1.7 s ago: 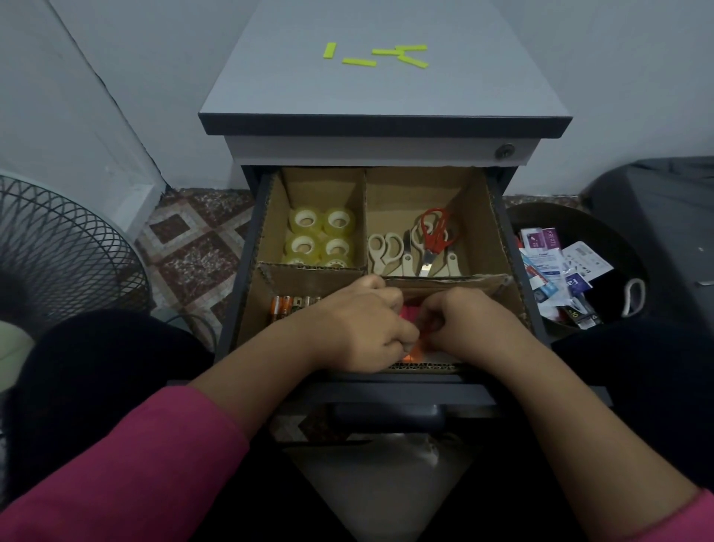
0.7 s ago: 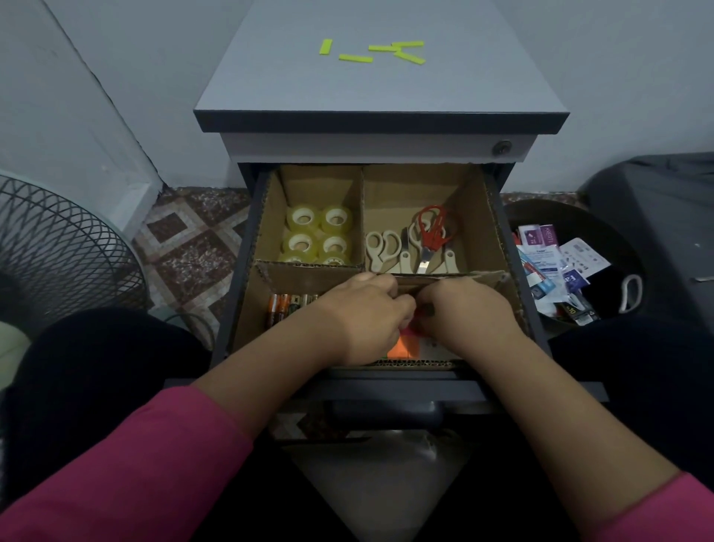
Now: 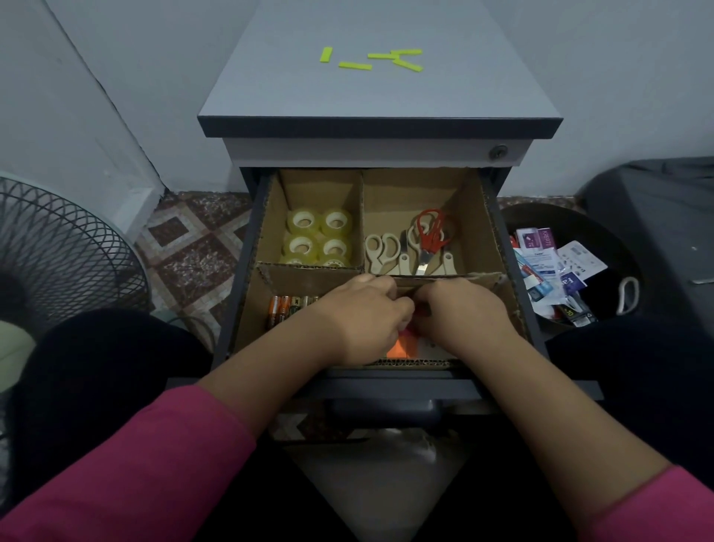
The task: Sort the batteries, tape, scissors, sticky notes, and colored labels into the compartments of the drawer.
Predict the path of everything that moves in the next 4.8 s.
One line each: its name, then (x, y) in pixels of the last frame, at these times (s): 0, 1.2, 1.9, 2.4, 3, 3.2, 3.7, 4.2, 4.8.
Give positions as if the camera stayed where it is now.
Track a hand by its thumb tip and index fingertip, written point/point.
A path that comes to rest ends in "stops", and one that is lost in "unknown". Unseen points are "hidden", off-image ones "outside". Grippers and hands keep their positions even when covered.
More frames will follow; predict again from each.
pair of yellow label strips: (353, 66) (353, 66) (353, 66) (353, 66) (353, 66) (353, 66) (344, 49) (363, 66) (358, 65)
small bunch of yellow label strips: (398, 57) (398, 57) (398, 57) (398, 57) (398, 57) (398, 57) (388, 49) (387, 58) (379, 56)
left hand: (399, 315)/(406, 317) (395, 318)/(406, 317) (391, 321)/(409, 328) (382, 235)/(403, 235) (314, 76)/(313, 66) (303, 61)/(307, 54) (330, 52)/(330, 46) (346, 62)/(358, 61) (347, 67)/(348, 58)
right hand: (410, 307)/(410, 304) (427, 316)/(412, 305) (413, 327)/(416, 327) (420, 241)/(422, 247) (426, 71)/(427, 68) (410, 60)/(419, 69) (397, 44)/(399, 41) (392, 56)/(397, 51) (393, 43)/(398, 47)

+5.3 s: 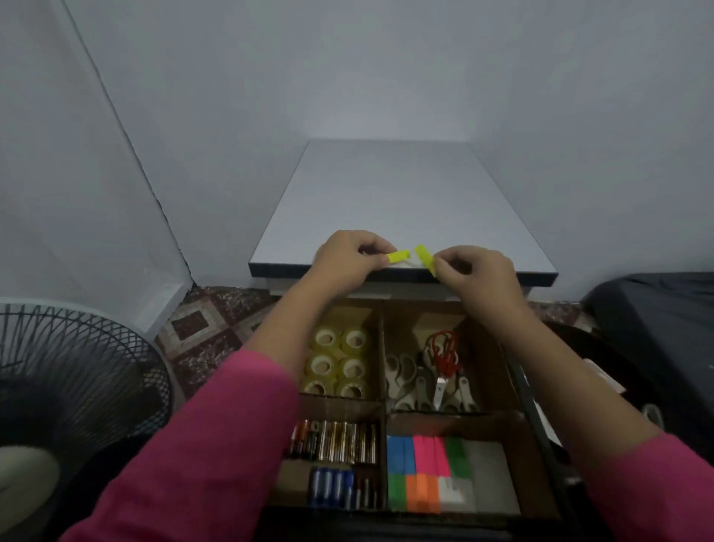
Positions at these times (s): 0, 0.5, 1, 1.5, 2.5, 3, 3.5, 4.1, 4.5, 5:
pair of yellow label strips: (398, 256) (399, 374) (458, 459) (487, 498) stops
small bunch of yellow label strips: (426, 259) (484, 458) (491, 485) (491, 485) (491, 485) (450, 489) (444, 495) (449, 500) (449, 500) (463, 497)
left hand: (387, 258)/(398, 251) (385, 380)/(398, 369) (446, 443)/(459, 444) (486, 458)/(493, 469) (417, 429)/(440, 432) (414, 469)/(439, 472) (416, 469)/(440, 474) (418, 463)/(440, 469) (420, 461)/(441, 468) (417, 464)/(449, 469)
right hand: (433, 260)/(427, 263) (508, 464)/(504, 474) (528, 443)/(517, 448) (549, 428)/(535, 435) (490, 466)/(483, 465) (453, 495)/(443, 473) (450, 495)/(439, 474) (492, 470)/(485, 466) (503, 458)/(489, 452) (474, 485)/(463, 474)

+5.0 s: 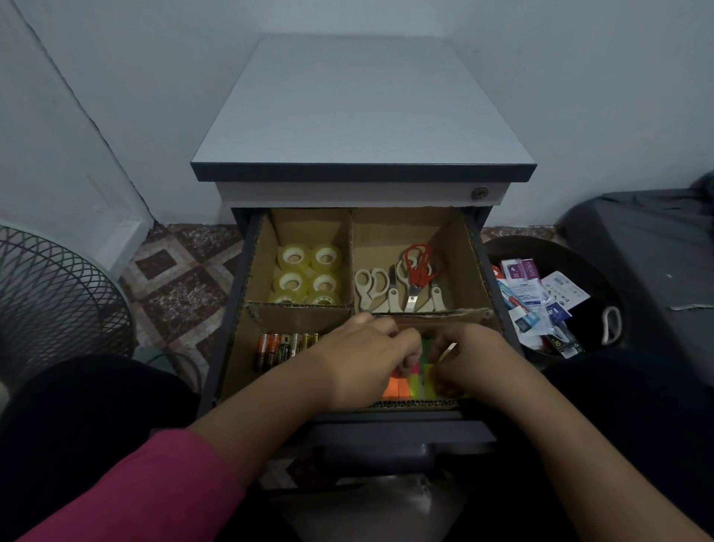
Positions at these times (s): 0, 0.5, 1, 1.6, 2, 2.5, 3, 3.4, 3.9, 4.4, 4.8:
right hand: (440, 374)/(430, 365) (430, 367)/(420, 365) (458, 341)/(453, 344) (452, 346)/(442, 354) (438, 363)/(432, 375) (444, 356)/(435, 367) (441, 352)/(415, 336) (437, 358)/(415, 342) (453, 357)/(449, 356) (446, 352)/(448, 360) (453, 352)/(448, 355)

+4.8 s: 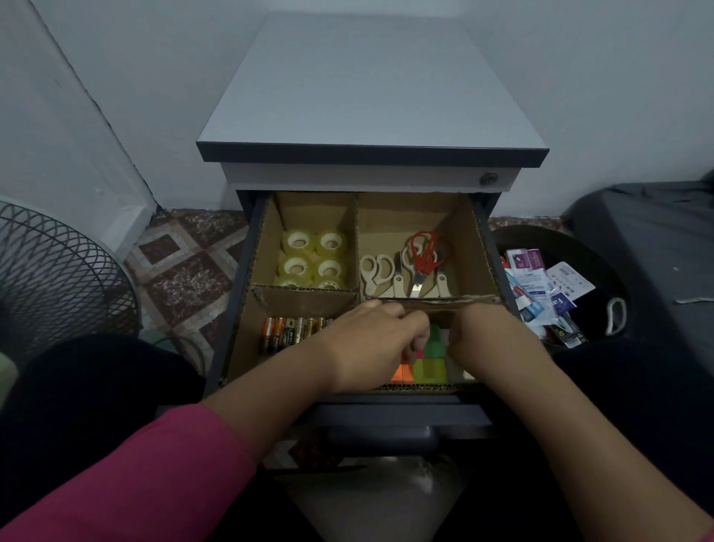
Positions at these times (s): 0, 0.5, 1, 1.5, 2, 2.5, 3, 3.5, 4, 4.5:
left hand: (394, 341)/(421, 344) (397, 339)/(423, 339) (398, 339)/(423, 339) (395, 343)/(421, 346) (378, 320)/(401, 327) (380, 322)/(402, 329) (381, 323)/(402, 330) (387, 335)/(412, 344) (396, 346)/(425, 351) (398, 348)/(425, 353)
right hand: (458, 338)/(453, 341) (434, 351)/(433, 354) (437, 348)/(430, 352) (457, 343)/(450, 339) (422, 344)/(419, 347) (419, 361)/(419, 354) (424, 366)/(418, 358) (424, 364)/(422, 357) (436, 368)/(428, 356) (430, 371)/(420, 351)

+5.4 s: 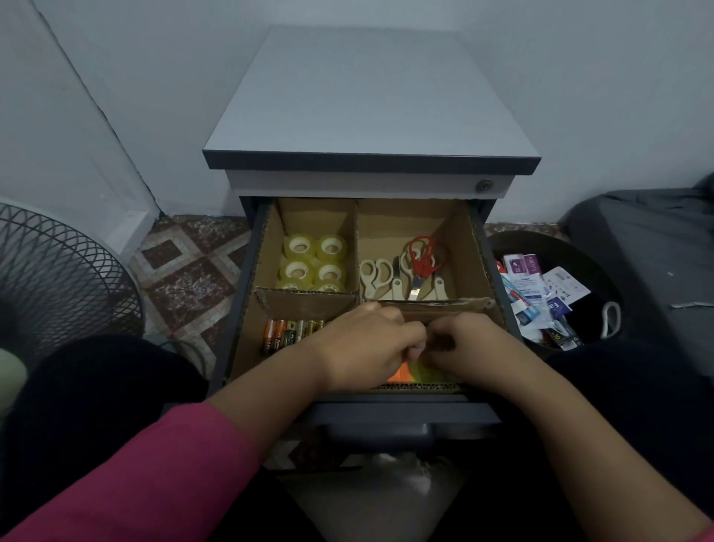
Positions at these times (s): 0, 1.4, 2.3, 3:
grey drawer with cardboard compartments: (367, 304) (369, 295) (370, 239) (369, 230)
left hand: (401, 347)/(416, 354) (363, 414)/(357, 371) (337, 264)/(344, 253) (344, 212)/(349, 216)
right hand: (419, 355)/(418, 356) (399, 412)/(374, 360) (397, 241)/(382, 225) (413, 260)/(395, 242)

